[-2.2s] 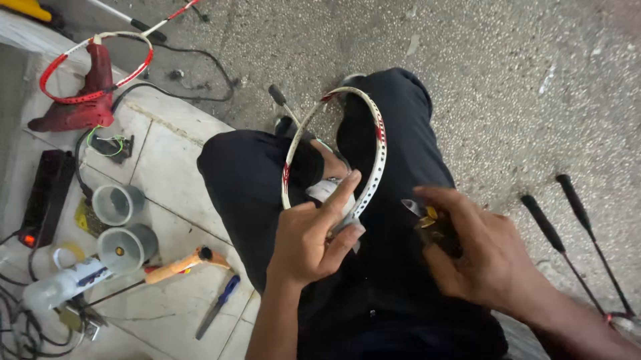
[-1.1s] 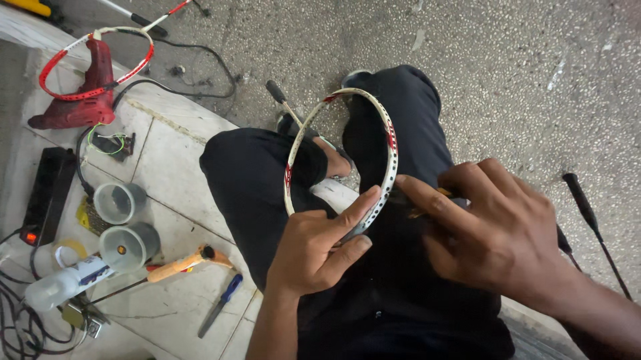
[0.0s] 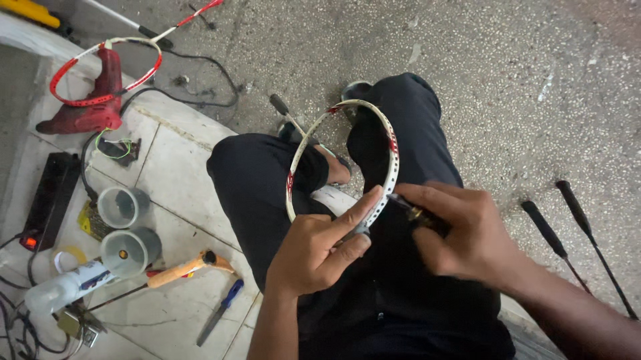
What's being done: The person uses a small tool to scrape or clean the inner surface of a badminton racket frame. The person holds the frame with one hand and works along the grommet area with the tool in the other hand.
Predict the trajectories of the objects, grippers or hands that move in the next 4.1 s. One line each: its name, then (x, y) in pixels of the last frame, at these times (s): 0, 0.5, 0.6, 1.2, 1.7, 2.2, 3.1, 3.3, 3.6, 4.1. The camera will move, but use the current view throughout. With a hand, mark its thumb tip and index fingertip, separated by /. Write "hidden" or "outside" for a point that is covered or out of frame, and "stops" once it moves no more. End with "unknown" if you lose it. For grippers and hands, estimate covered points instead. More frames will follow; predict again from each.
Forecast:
white badminton racket with dark red accents and black grip: (343, 167) (373, 165) (380, 163) (418, 172) (392, 172) (391, 173) stops
small yellow and black cutting pliers: (421, 215) (442, 220) (451, 219) (480, 216) (548, 188) (453, 220) (460, 225) (459, 220) (451, 222) (506, 192)
left hand: (366, 240)/(376, 191) (393, 240)/(410, 192) (400, 237)/(420, 192) (436, 233)/(460, 187) (415, 224)/(433, 181) (414, 228)/(430, 189) (420, 231)/(433, 188) (418, 231)/(431, 187) (419, 234)/(430, 188) (429, 233)/(433, 187)
right hand: (426, 226)/(392, 193) (447, 218)/(434, 188) (456, 217)/(442, 189) (481, 236)/(473, 187) (556, 212)/(530, 154) (465, 242)/(448, 195) (470, 232)/(446, 195) (465, 241)/(424, 211) (459, 226)/(444, 193) (507, 232)/(488, 184)

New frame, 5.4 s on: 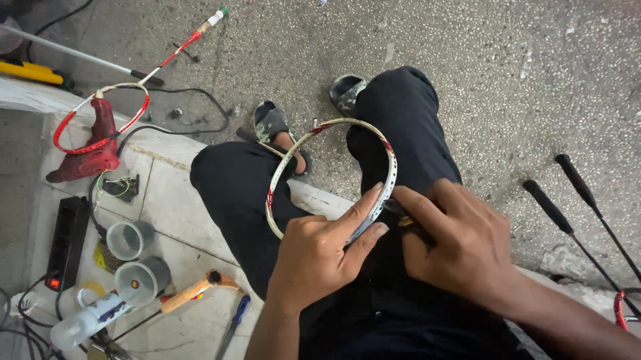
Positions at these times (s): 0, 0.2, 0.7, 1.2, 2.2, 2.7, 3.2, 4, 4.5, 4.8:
small yellow and black cutting pliers: (407, 219) (410, 222) (406, 216) (408, 217) (406, 223) (402, 223) (403, 220) (401, 217) (405, 216) (454, 185)
left hand: (380, 228)/(379, 186) (379, 228)/(378, 186) (387, 235)/(382, 187) (383, 229)/(381, 185) (382, 227)/(380, 183) (380, 227)/(379, 182) (383, 232)/(381, 184) (390, 243)/(382, 187) (386, 237)/(378, 183) (383, 228)/(383, 186)
right hand: (418, 224)/(396, 190) (418, 231)/(390, 197) (426, 246)/(397, 230) (412, 232)/(391, 202) (419, 235)/(395, 193) (418, 224)/(392, 194) (419, 228)/(395, 191) (423, 245)/(399, 234) (414, 226)/(388, 198) (463, 207)/(443, 152)

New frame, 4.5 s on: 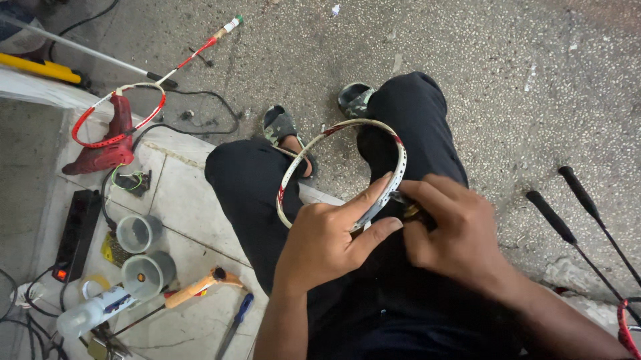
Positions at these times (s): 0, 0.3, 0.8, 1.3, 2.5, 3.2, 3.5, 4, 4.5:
white badminton racket with dark red accents and black grip: (342, 179) (345, 179) (381, 157) (393, 152) (392, 152) (396, 148) (395, 148) (395, 151) (391, 151)
small yellow and black cutting pliers: (413, 209) (461, 179) (460, 210) (469, 203) (504, 178) (464, 195) (460, 196) (480, 195) (463, 198)
left hand: (395, 225)/(389, 176) (392, 217)/(393, 179) (425, 206)/(425, 154) (443, 202)/(433, 158) (436, 198)/(432, 158) (440, 192)/(434, 150) stops
right hand: (422, 219)/(398, 191) (469, 200)/(450, 150) (457, 244)/(452, 191) (473, 233)/(457, 175) (485, 208)/(475, 155) (469, 225)/(453, 166) (466, 217)/(449, 167) (472, 215)/(462, 165) (469, 218)/(443, 171)

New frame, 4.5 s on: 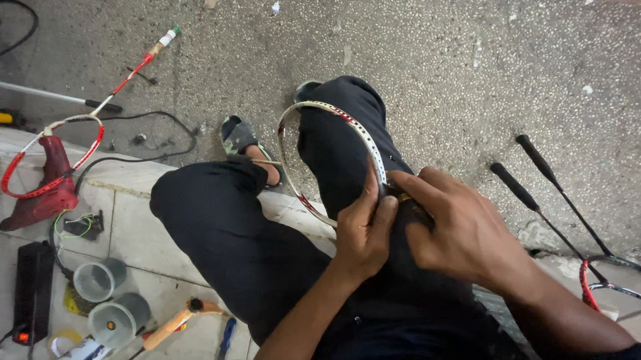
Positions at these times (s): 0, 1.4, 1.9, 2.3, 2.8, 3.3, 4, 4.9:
white badminton racket with dark red accents and black grip: (332, 165) (330, 166) (320, 160) (303, 168) (307, 171) (304, 172) (301, 174) (277, 186)
small yellow and black cutting pliers: (410, 203) (407, 202) (437, 185) (394, 218) (399, 220) (394, 218) (410, 215) (366, 214)
left hand: (388, 200)/(372, 159) (386, 197)/(370, 159) (374, 203)/(363, 163) (367, 213)/(363, 173) (377, 216)/(370, 175) (373, 217)/(363, 177) (361, 219)/(351, 178) (320, 245)/(316, 211)
right hand: (417, 224)/(386, 177) (412, 218)/(388, 176) (440, 213)/(426, 157) (410, 233)/(382, 193) (412, 234)/(386, 194) (409, 230)/(379, 196) (419, 244)/(382, 185) (386, 233)/(349, 194)

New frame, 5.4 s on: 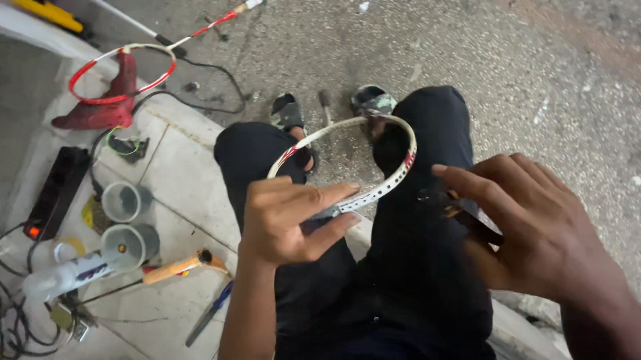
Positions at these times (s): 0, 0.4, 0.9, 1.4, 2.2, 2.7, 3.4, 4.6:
white badminton racket with dark red accents and black grip: (343, 168) (326, 170) (320, 170) (313, 165) (322, 157) (316, 154) (318, 151) (323, 152)
small yellow and black cutting pliers: (458, 208) (433, 217) (409, 199) (408, 196) (430, 183) (433, 170) (414, 163) (397, 197)
left hand: (355, 210)/(352, 188) (344, 201)/(330, 191) (349, 203)/(330, 193) (351, 201)/(334, 187) (349, 189)/(324, 181) (348, 183)/(320, 176) (346, 181)/(324, 170) (347, 181)/(325, 174)
right hand: (460, 221)/(441, 174) (450, 233)/(405, 191) (436, 212)/(380, 179) (451, 197)/(392, 178) (430, 203)/(393, 173) (429, 193)/(387, 162) (429, 163)/(389, 147) (409, 223)/(390, 172)

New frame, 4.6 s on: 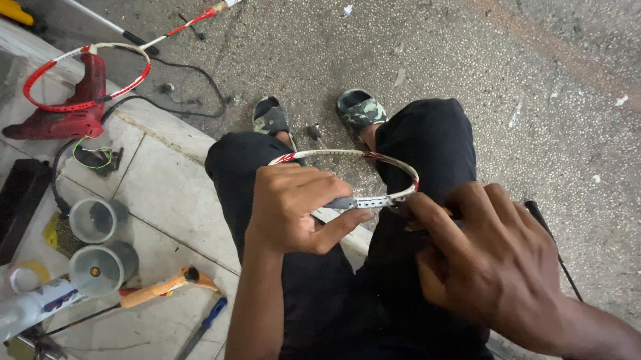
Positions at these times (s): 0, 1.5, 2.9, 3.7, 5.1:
small yellow and black cutting pliers: (416, 220) (445, 207) (439, 193) (422, 190) (476, 234)
left hand: (372, 210)/(345, 201) (396, 205)/(333, 208) (369, 210)/(346, 196) (364, 207)/(344, 192) (374, 232)/(345, 229)
right hand: (428, 246)/(409, 195) (437, 237)/(439, 182) (454, 177)/(387, 178) (441, 178)/(382, 177) (472, 254)/(472, 190)

